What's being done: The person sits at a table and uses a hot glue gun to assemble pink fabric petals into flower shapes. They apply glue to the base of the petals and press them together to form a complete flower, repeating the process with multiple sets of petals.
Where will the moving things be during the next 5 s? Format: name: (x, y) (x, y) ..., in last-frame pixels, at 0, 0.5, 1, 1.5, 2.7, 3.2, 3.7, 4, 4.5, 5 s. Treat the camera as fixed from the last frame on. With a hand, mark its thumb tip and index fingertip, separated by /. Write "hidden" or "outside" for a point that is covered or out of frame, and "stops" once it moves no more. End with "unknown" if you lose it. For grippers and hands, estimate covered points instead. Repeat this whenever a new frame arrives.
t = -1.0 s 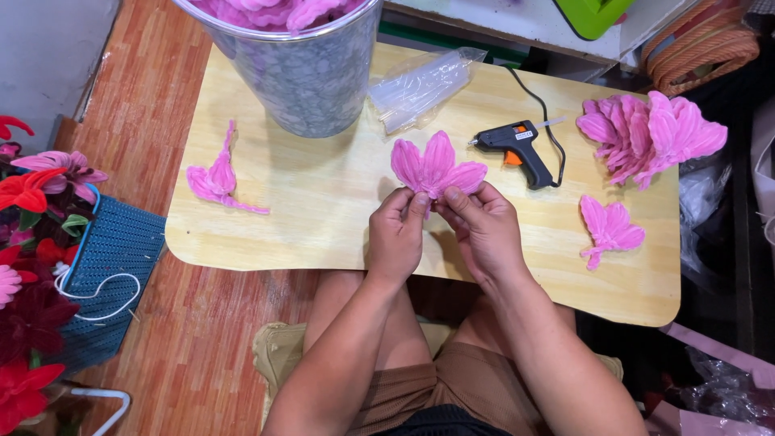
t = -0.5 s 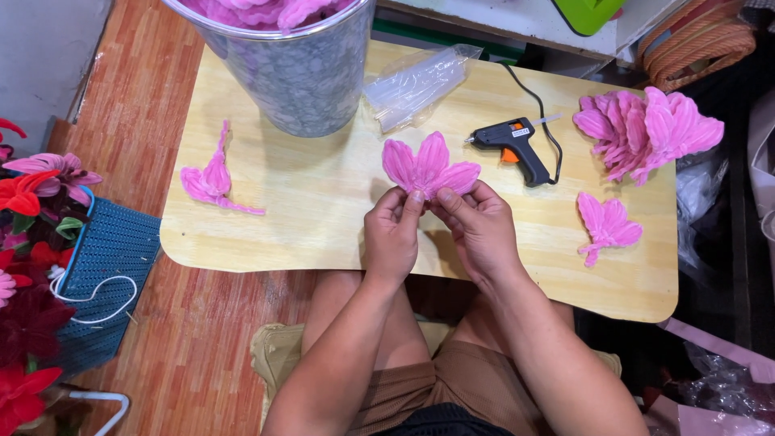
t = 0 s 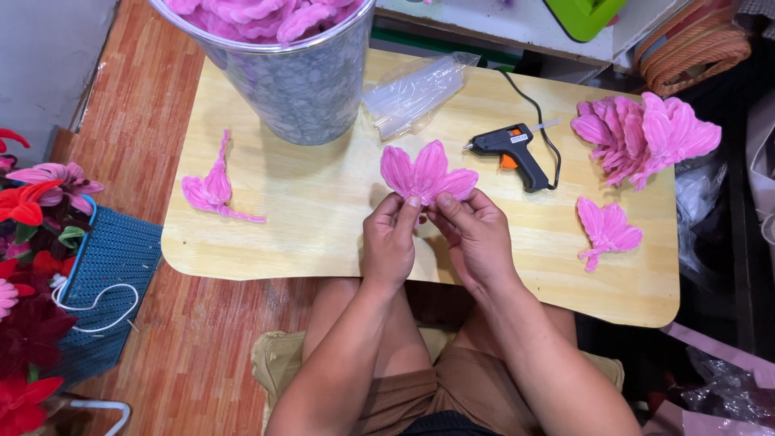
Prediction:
pink three-petal flower piece: (426, 176) (432, 176) (430, 177) (437, 179) (434, 186) (435, 186) (434, 184) (433, 183) (414, 175) (409, 174)
left hand: (413, 200)/(423, 202) (417, 198)/(428, 213) (417, 195)/(428, 204) (424, 199)/(433, 216) (421, 195)/(422, 208) (423, 197)/(425, 208) (422, 196)/(427, 210) (417, 200)/(423, 208) (400, 195)/(408, 195) (396, 192)/(406, 195)
right hand: (439, 194)/(446, 192) (441, 197)/(448, 193) (435, 201)/(441, 195) (456, 189)/(462, 161) (436, 211)/(452, 190) (439, 205)/(455, 192) (446, 210)/(469, 186) (470, 194)/(488, 167) (486, 218)/(493, 208) (481, 235)/(486, 225)

